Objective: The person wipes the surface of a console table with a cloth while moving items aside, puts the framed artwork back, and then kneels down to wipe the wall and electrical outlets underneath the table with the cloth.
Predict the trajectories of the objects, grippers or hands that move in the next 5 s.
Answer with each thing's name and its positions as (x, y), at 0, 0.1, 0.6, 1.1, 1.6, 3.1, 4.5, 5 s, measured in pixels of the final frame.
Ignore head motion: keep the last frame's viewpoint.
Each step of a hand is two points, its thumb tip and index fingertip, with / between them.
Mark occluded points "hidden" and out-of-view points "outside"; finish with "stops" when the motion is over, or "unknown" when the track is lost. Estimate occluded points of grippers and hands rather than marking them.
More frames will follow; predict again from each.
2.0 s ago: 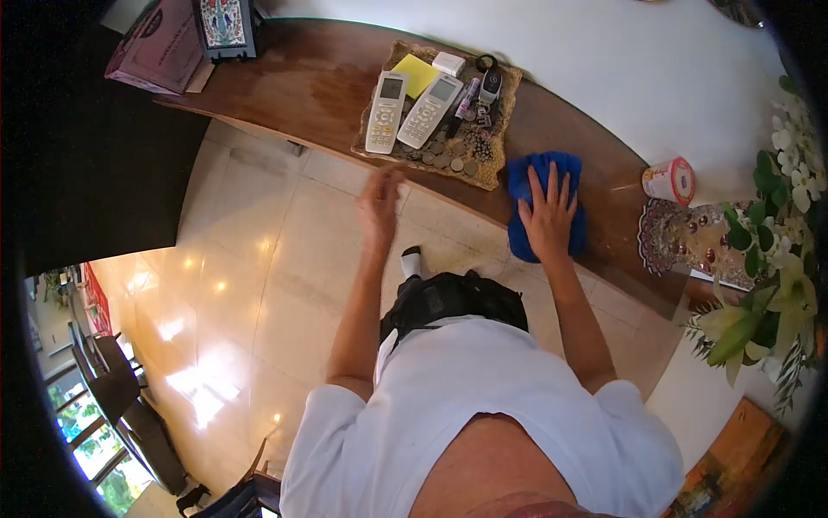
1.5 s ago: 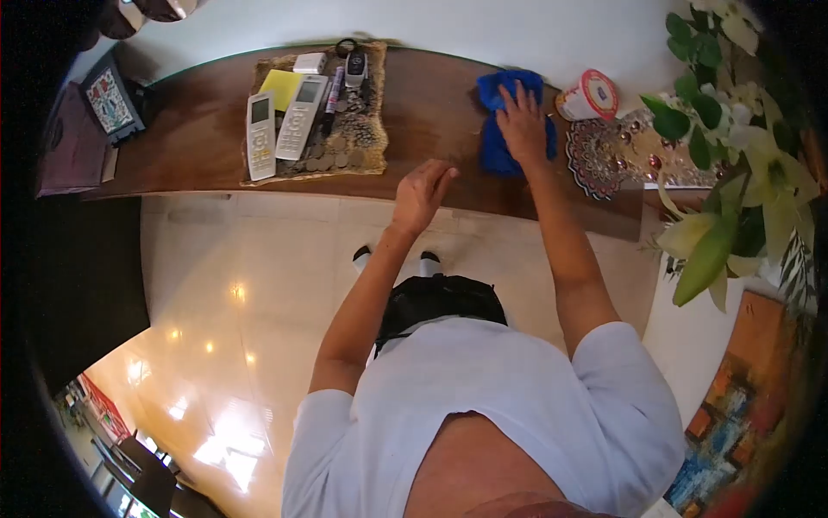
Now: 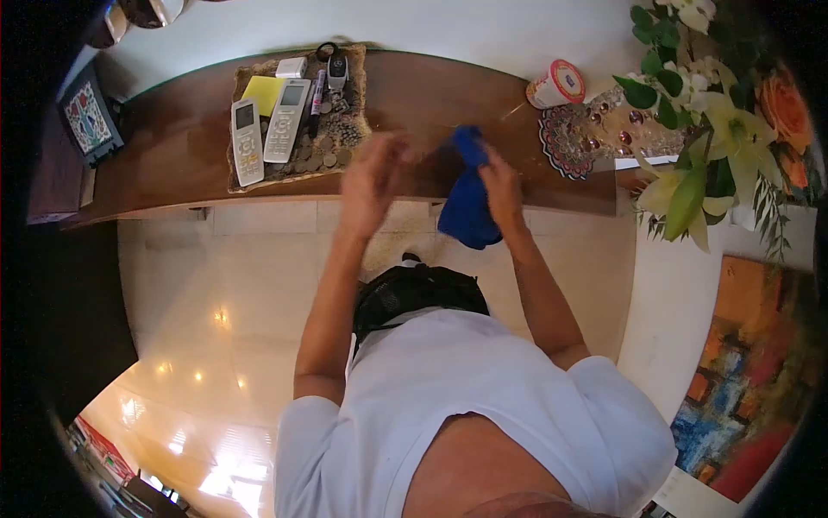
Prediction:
blue cloth: (471, 194) (471, 167) (407, 168) (420, 169) (418, 170) (395, 216) (600, 270) (661, 182)
woven tray with remotes and coins: (300, 119) (300, 119) (304, 115) (305, 116) (303, 118) (298, 103) (304, 121) (304, 121)
left hand: (402, 156)/(403, 137) (311, 142)/(297, 117) (234, 153)/(224, 147) (238, 170)/(230, 153) (239, 175)/(228, 155) (218, 151)/(212, 125) (207, 225)/(210, 206) (366, 316)/(363, 295)
right hand: (476, 168)/(479, 147) (484, 143)/(480, 130) (394, 158)/(396, 123) (405, 148)/(378, 124) (400, 155)/(379, 142) (401, 197)/(383, 145) (607, 245)/(602, 219) (669, 158)/(660, 139)

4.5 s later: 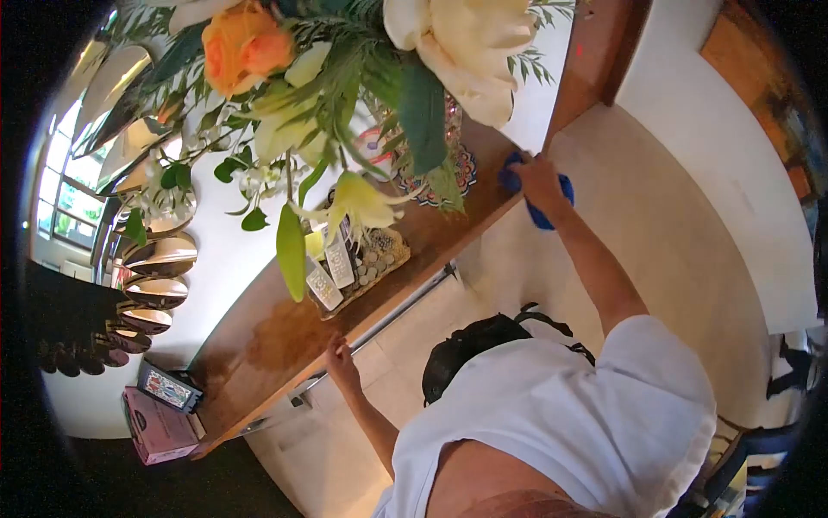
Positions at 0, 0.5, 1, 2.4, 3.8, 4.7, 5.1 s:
blue cloth: (538, 192) (526, 115) (512, 143) (585, 174) (487, 143) (522, 185) (509, 146)
left hand: (343, 342)/(338, 333) (456, 320)/(447, 314) (512, 327)/(501, 322) (555, 279)/(542, 277) (576, 253)/(562, 255) (574, 246)/(562, 246) (570, 243)/(559, 242)
right hand: (527, 178)/(512, 171) (514, 101)/(500, 99) (505, 139)/(489, 146) (576, 169)/(562, 164) (482, 137)/(472, 123) (515, 177)/(507, 168) (497, 134)/(490, 120)

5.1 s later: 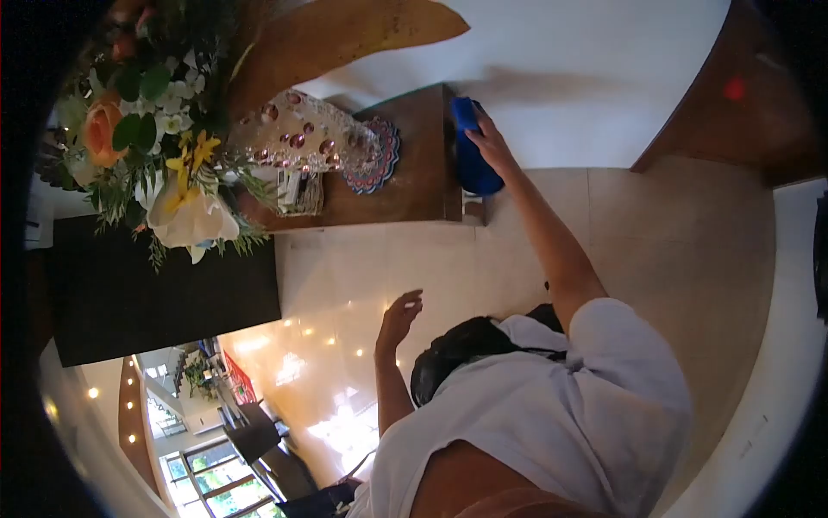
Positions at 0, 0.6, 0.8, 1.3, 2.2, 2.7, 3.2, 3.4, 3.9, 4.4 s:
blue cloth: (474, 150) (485, 256) (489, 183) (467, 187) (551, 305) (450, 381) (415, 399) (422, 384) (412, 393) (406, 408)
left hand: (419, 304)/(420, 291) (418, 305)/(419, 293) (419, 302)/(419, 289) (425, 328)/(424, 317) (435, 327)/(438, 313) (426, 380)/(423, 345) (397, 403)/(391, 381) (395, 395)/(383, 379) (397, 391)/(385, 377) (400, 406)/(391, 397)
right hand: (466, 128)/(471, 103) (479, 233)/(474, 212) (485, 167)/(486, 142) (462, 172)/(460, 154) (536, 291)/(537, 271) (441, 379)/(428, 360) (424, 392)/(416, 348) (445, 363)/(442, 348) (417, 388)/(403, 375) (401, 401)/(393, 395)

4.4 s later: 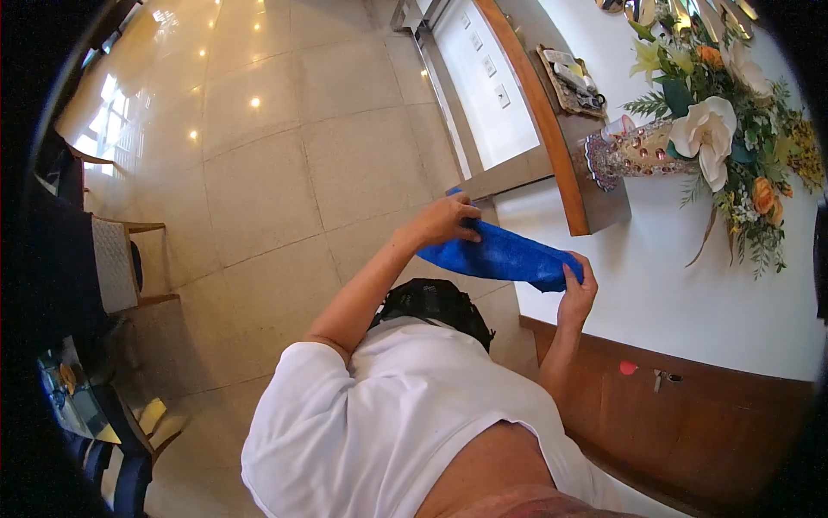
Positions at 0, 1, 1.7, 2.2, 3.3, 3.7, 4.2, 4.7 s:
blue cloth: (499, 255) (483, 284) (538, 431) (572, 352) (492, 85) (468, 41) (450, 51) (446, 91)
left hand: (473, 239)/(477, 222) (452, 214)/(459, 210) (557, 407)/(553, 418) (581, 326)/(588, 341) (282, 117)/(278, 125) (304, 82)/(303, 88) (369, 12)/(369, 10) (383, 55)/(388, 44)
right hand: (563, 266)/(567, 255) (519, 348)/(523, 330) (569, 413)/(590, 408) (565, 367)/(593, 349) (474, 189)/(474, 184) (468, 36)/(472, 29) (456, 51)/(452, 42) (455, 91)/(456, 85)

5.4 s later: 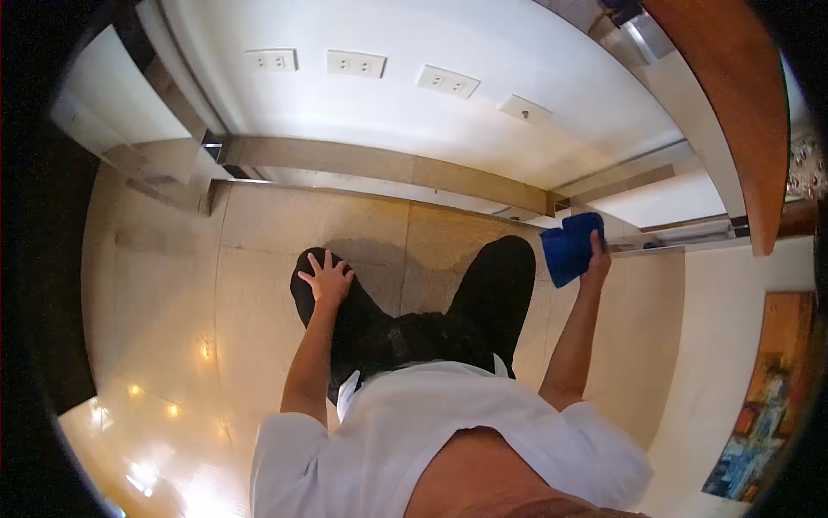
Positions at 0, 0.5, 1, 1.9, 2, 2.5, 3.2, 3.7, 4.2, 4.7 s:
blue cloth: (571, 247) (508, 53) (587, 108) (649, 127) (639, 137) (625, 117) (607, 134) (554, 94) (614, 123) (648, 139)
left hand: (351, 273)/(343, 262) (356, 272)/(348, 261) (377, 210)/(372, 172) (598, 83)/(615, 29) (595, 82)/(614, 30) (590, 80)/(615, 34) (597, 77)/(588, 38) (549, 57)/(559, 35) (563, 81)/(599, 63) (560, 87)/(597, 64)
right hand: (594, 233)/(594, 228) (495, 31)/(508, 29) (595, 83)/(612, 83) (669, 113)/(682, 118) (636, 125)/(649, 132) (610, 99)/(632, 93) (608, 108)/(632, 107) (534, 90)/(545, 72) (602, 86)/(615, 70) (653, 117)/(660, 115)

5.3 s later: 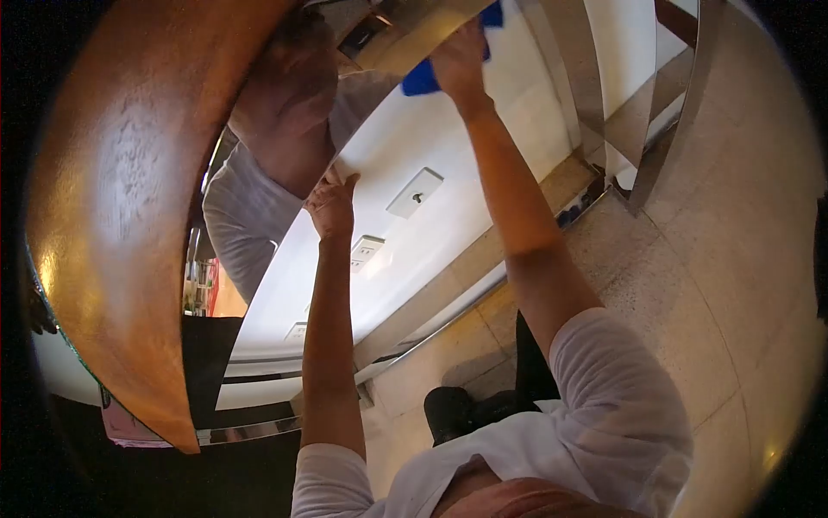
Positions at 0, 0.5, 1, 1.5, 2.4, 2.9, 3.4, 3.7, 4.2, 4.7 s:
blue cloth: (448, 54) (364, 138) (304, 218) (269, 277) (249, 329) (245, 332) (234, 221) (208, 305) (241, 332) (229, 293)
left hand: (360, 175)/(321, 144) (358, 176)/(340, 164) (272, 262)/(261, 253) (282, 294)/(253, 295) (284, 347)/(266, 358) (282, 348)/(265, 358) (258, 327)/(239, 338) (281, 322)/(256, 327) (280, 319)/(264, 315) (288, 314)/(260, 323)
right hand: (427, 43)/(434, 12) (343, 104)/(341, 83) (339, 128)/(331, 113) (253, 292)/(246, 286) (254, 344)/(248, 342) (251, 338)/(246, 341) (238, 222)/(212, 218) (214, 306)/(197, 307) (252, 345)/(248, 344) (250, 287)/(231, 304)

